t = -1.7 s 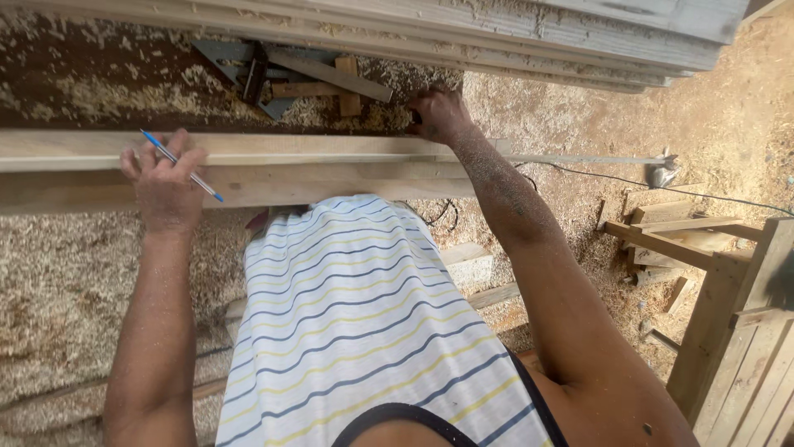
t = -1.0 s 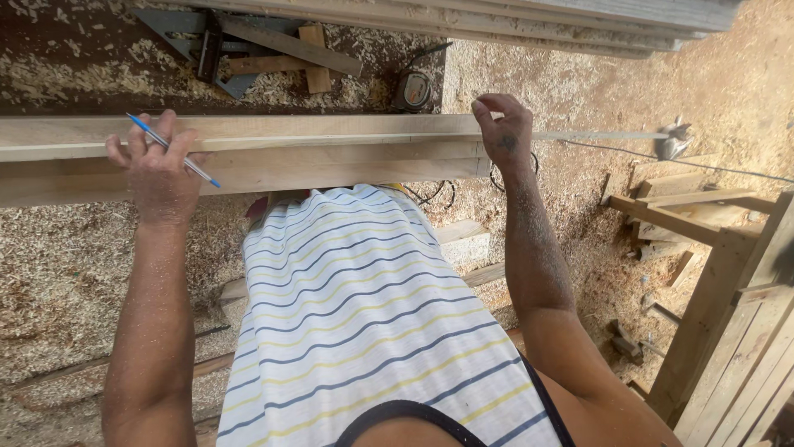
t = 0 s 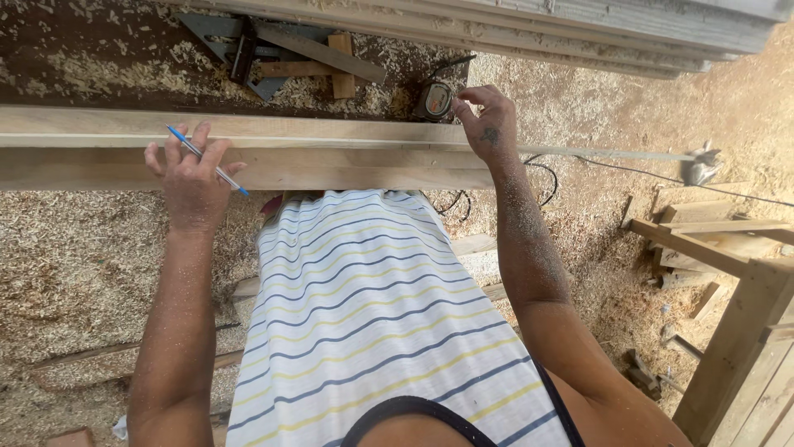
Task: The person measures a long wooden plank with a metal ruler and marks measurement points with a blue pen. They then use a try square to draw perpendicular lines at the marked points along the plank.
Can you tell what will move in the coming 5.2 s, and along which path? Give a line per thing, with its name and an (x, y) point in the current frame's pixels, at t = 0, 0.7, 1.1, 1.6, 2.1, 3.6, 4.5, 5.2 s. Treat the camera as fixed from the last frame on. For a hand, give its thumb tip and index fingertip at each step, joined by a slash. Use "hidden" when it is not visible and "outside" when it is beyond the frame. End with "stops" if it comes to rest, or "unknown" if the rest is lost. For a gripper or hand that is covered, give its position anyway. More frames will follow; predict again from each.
blue and white pen: (207, 160) (230, 140) (310, 176) (394, 243) (377, 205) (367, 203) (380, 200) (175, 168)
metal try square with black handle: (310, 48) (308, 46) (326, 119) (421, 176) (404, 184) (405, 183) (427, 180) (429, 176)
long thin wooden measuring strip: (304, 143) (312, 143) (312, 143) (312, 143) (350, 165) (352, 170) (355, 174) (347, 156)
left hand: (248, 168)/(226, 152) (254, 112)/(249, 111) (328, 161)/(329, 148) (412, 226)/(411, 210) (388, 183)/(385, 172) (382, 178)/(380, 182) (393, 176)/(390, 182) (187, 138)/(183, 152)
right hand: (456, 99)/(458, 97) (348, 65)/(354, 80) (355, 236)/(354, 207) (436, 154)/(444, 122) (421, 157)/(419, 131) (416, 160)/(421, 141) (446, 159)/(451, 140) (459, 142)/(458, 123)

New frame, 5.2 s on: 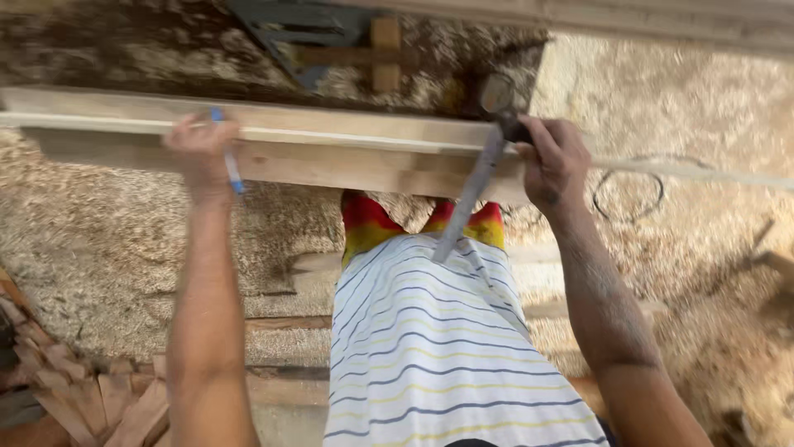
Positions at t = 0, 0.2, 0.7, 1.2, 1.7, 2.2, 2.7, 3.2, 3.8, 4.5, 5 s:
blue and white pen: (228, 151) (328, 145) (100, 101) (160, 152) (128, 201) (145, 186) (130, 184) (150, 190) (155, 152) (97, 168) (83, 167)
metal try square with black handle: (479, 180) (429, 181) (424, 150) (186, 176) (175, 176) (170, 177) (172, 178) (176, 179) (223, 71) (211, 56) (211, 56)
long thin wooden measuring strip: (403, 144) (388, 133) (333, 119) (305, 143) (253, 149) (241, 146) (247, 147) (249, 146) (342, 150) (322, 168) (316, 175)
left hand: (240, 122)/(237, 135) (324, 129)/(317, 112) (100, 81)/(102, 85) (171, 139)/(163, 139) (133, 170)/(142, 166) (160, 171)/(145, 167) (147, 159)/(132, 168) (166, 164)/(153, 177) (172, 138)/(165, 127) (108, 140)/(109, 135) (100, 135)/(90, 125)
right hand: (524, 140)/(524, 118) (465, 128)/(467, 111) (470, 110)/(470, 100) (200, 136)/(191, 115) (176, 149)/(180, 121) (173, 150)/(171, 122) (173, 149)/(175, 123) (179, 151)/(183, 127) (264, 55)/(271, 43) (372, 156)/(382, 149) (356, 153)/(359, 143)

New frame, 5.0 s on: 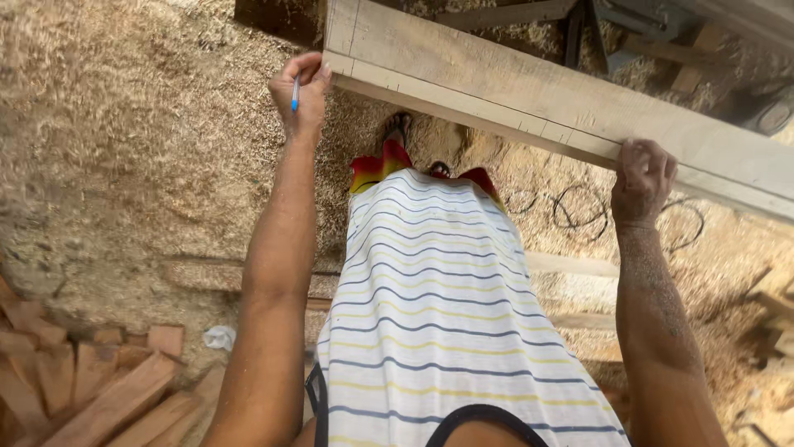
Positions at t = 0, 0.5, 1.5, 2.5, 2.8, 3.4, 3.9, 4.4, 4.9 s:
blue and white pen: (295, 92) (294, 79) (291, 50) (543, 153) (533, 130) (520, 126) (546, 133) (554, 127) (568, 125)
long thin wooden measuring strip: (627, 155) (618, 154) (604, 148) (637, 161) (634, 148) (679, 162) (711, 171) (673, 156) (678, 156)
right hand: (620, 142)/(621, 133) (622, 132)/(617, 132) (619, 126)/(623, 130) (615, 132)/(621, 124) (613, 144)/(624, 131) outside outside outside outside

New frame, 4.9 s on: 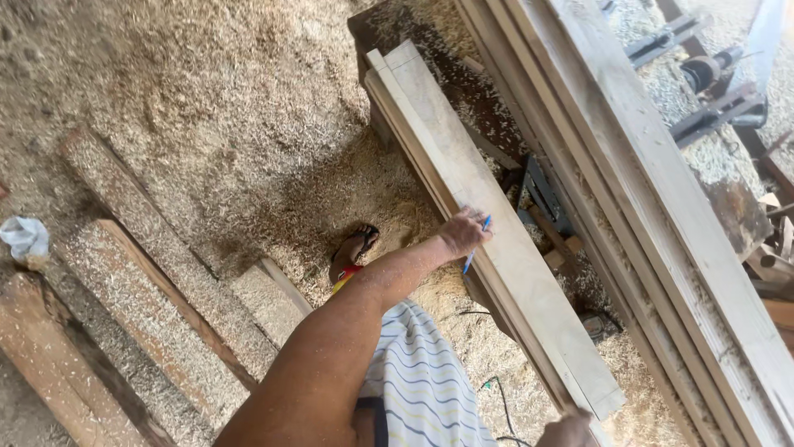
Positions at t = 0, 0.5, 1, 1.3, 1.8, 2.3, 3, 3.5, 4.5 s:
blue and white pen: (476, 245) (478, 255) (439, 193) (437, 190) (434, 188) (434, 187) (435, 185) (413, 140) (352, 101)
long thin wooden measuring strip: (527, 323) (517, 302) (501, 278) (501, 277) (502, 285) (504, 286) (507, 288) (506, 288) (502, 276)
left hand: (488, 228)/(487, 224) (490, 245)/(492, 241) (450, 185)/(459, 177) (451, 188)/(460, 179) (453, 187)/(461, 175) (451, 189)/(459, 176) (454, 187)/(460, 175) (426, 116)/(426, 125) (383, 102)/(374, 83)
right hand: (599, 400)/(600, 406) (506, 275)/(510, 273) (513, 274)/(515, 278) (509, 278)/(518, 278) (509, 276)/(516, 277) (510, 275)/(515, 279) (509, 277)/(515, 276) (512, 276)/(517, 276) (500, 297)/(518, 293)

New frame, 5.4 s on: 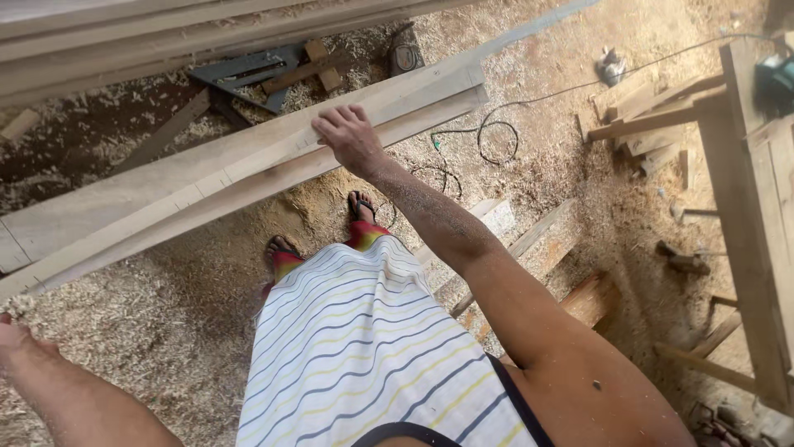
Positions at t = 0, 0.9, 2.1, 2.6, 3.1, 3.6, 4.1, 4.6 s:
blue and white pen: hidden (10, 320) (236, 210) (295, 181) (293, 178) (295, 172) (289, 171) (294, 175)
long thin wooden measuring strip: (341, 133) (364, 148) (359, 145) (365, 141) (387, 130) (401, 123) (383, 127) (386, 128)
left hand: (2, 309)/outside (16, 284)/(8, 287) (258, 194)/(226, 179) (309, 169)/(297, 161) (307, 165)/(299, 158) stops
right hand: (307, 131)/(305, 115) (347, 143)/(351, 131) (343, 143)/(348, 131) (411, 140)/(415, 127) (488, 88)/(476, 85) (484, 86)/(472, 83) (489, 99)/(476, 92) (492, 125)/(479, 121)

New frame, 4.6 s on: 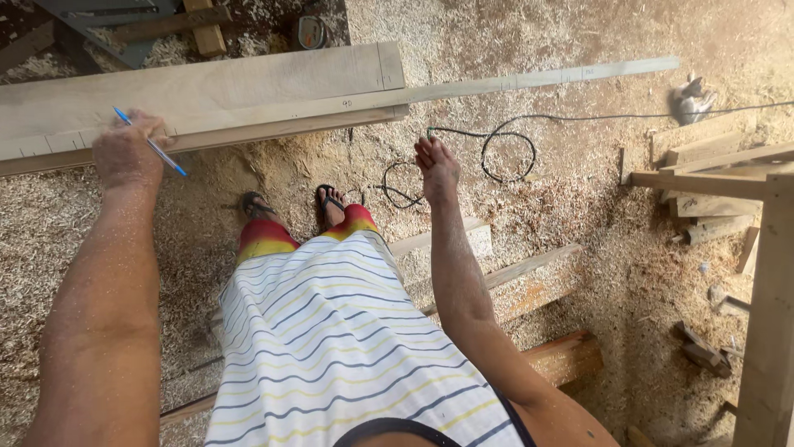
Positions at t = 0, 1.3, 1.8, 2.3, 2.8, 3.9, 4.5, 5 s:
blue and white pen: (150, 142) (171, 130) (199, 126) (113, 141) (117, 143) (113, 153) (122, 150) (125, 150)
long thin wooden measuring strip: (298, 110) (284, 120) (242, 120) (200, 123) (207, 126) (210, 125) (217, 128) (216, 128)
left hand: (172, 129)/(161, 119) (145, 93)/(146, 111) (176, 97)/(180, 113) (117, 125)/(95, 118) (121, 128)/(105, 120) (120, 135)/(106, 116) (125, 131)/(117, 116) (132, 134)/(119, 115)
right hand: (438, 136)/(430, 128) (434, 70)/(434, 70) (221, 116)/(211, 94) (245, 110)/(237, 98) (251, 112)/(245, 98) (255, 109)/(253, 102) stops

